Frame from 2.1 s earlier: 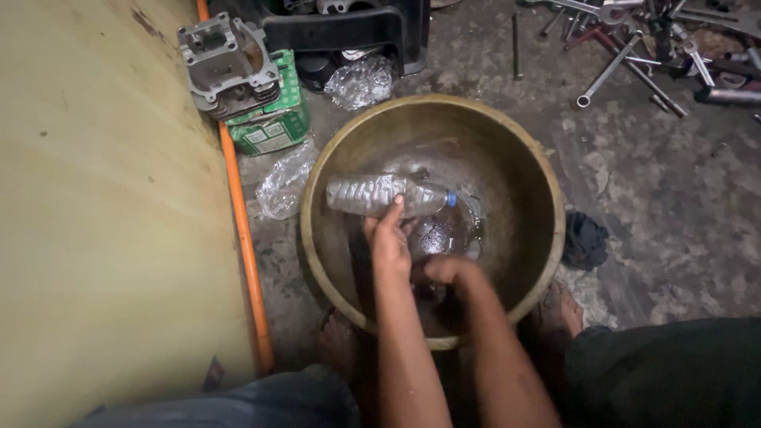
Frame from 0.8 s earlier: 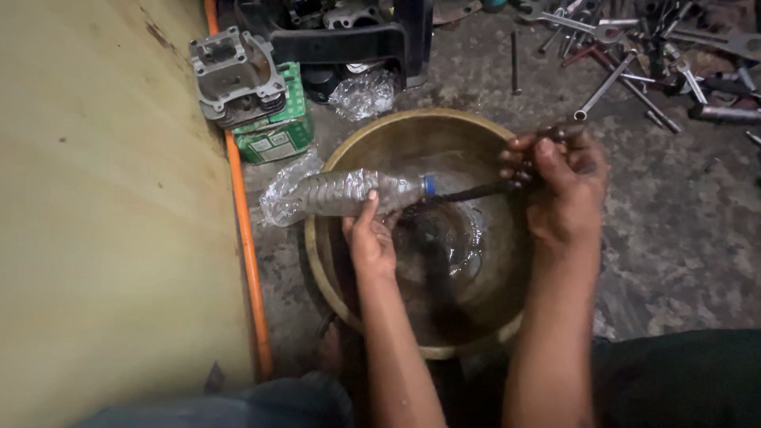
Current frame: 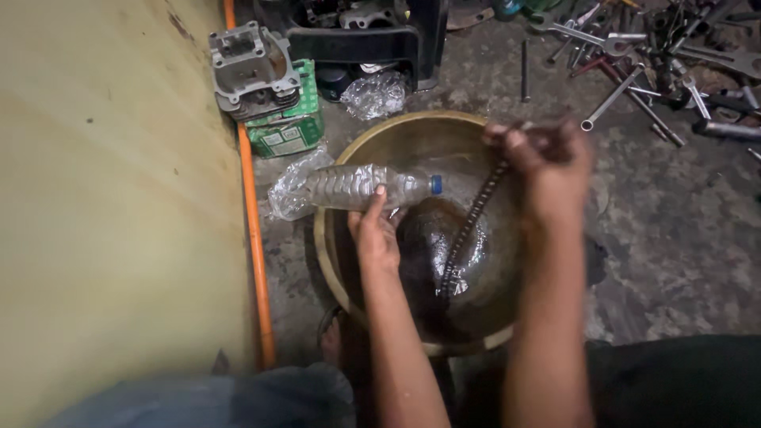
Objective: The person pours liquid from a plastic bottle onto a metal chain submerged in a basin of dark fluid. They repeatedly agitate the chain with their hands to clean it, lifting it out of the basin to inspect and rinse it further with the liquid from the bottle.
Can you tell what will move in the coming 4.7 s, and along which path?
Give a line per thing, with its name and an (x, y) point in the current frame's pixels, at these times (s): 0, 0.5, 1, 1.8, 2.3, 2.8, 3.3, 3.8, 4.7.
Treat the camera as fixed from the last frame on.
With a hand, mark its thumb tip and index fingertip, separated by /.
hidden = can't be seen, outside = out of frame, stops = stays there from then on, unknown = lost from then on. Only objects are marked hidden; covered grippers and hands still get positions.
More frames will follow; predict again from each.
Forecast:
clear plastic bottle with blue cap: (373, 188) (386, 196) (392, 200) (384, 215) (392, 215) stops
dark metal chain: (478, 207) (443, 256) (432, 255) (454, 250) (436, 267) (437, 264) (428, 277) (428, 278) (430, 264)
left hand: (382, 191)/(370, 183) (396, 201)/(383, 193) (404, 203)/(390, 195) (389, 217)/(383, 210) (397, 216)/(390, 210) (401, 215)/(392, 209) stops
right hand: (510, 142)/(525, 132) (458, 232)/(459, 228) (441, 253)/(450, 223) (453, 219)/(456, 214) (450, 229)/(438, 239) (452, 225)/(444, 227) (452, 226)/(433, 241) (450, 233)/(447, 233) (445, 237)/(439, 228)

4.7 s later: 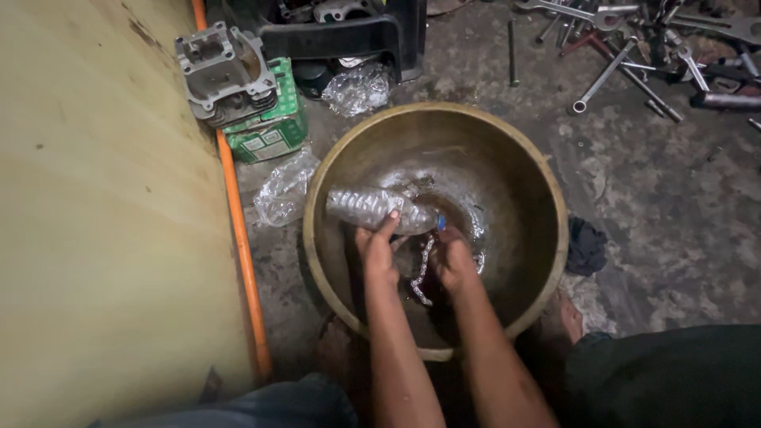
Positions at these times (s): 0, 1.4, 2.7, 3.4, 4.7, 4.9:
dark metal chain: (424, 262) (428, 278) (437, 258) (437, 252) stops
right hand: (438, 232)/(432, 223) (430, 229)/(429, 221) (449, 220)/(442, 224) stops

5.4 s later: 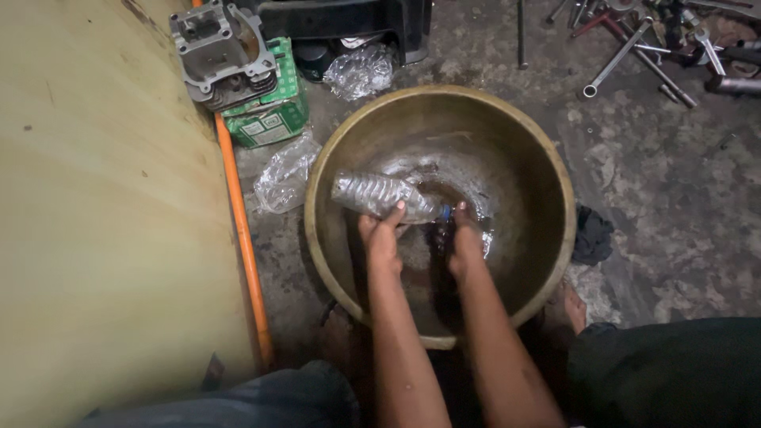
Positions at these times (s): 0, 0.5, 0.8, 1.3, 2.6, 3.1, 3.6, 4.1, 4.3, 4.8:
right hand: (458, 209)/(449, 209) (453, 214)/(450, 207) (450, 219)/(449, 207) (440, 223)/(448, 204) (445, 209)/(437, 216) (443, 217)/(438, 209) (436, 219)/(431, 213) (442, 216)/(434, 208) (449, 204)/(434, 221) (439, 220)/(435, 228)

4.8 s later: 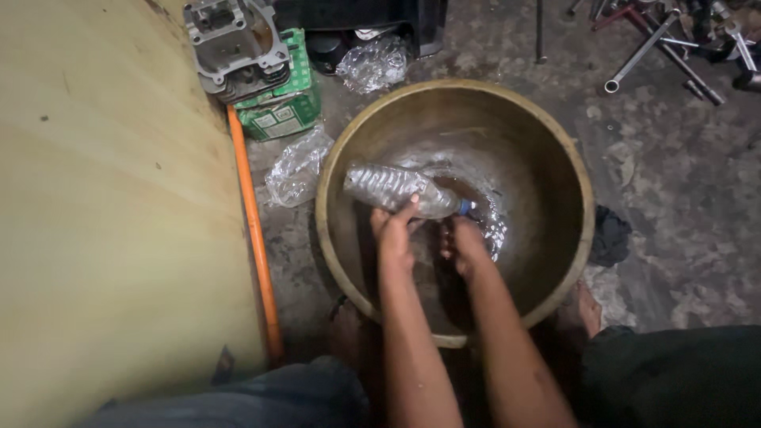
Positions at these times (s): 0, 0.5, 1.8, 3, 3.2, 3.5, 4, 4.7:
right hand: (452, 217)/(447, 225) (445, 222)/(436, 216) (448, 214)/(443, 216) (448, 218)/(440, 218) (457, 204)/(448, 217) (454, 212)/(447, 207) (456, 208)/(444, 201) (439, 213)/(433, 209)

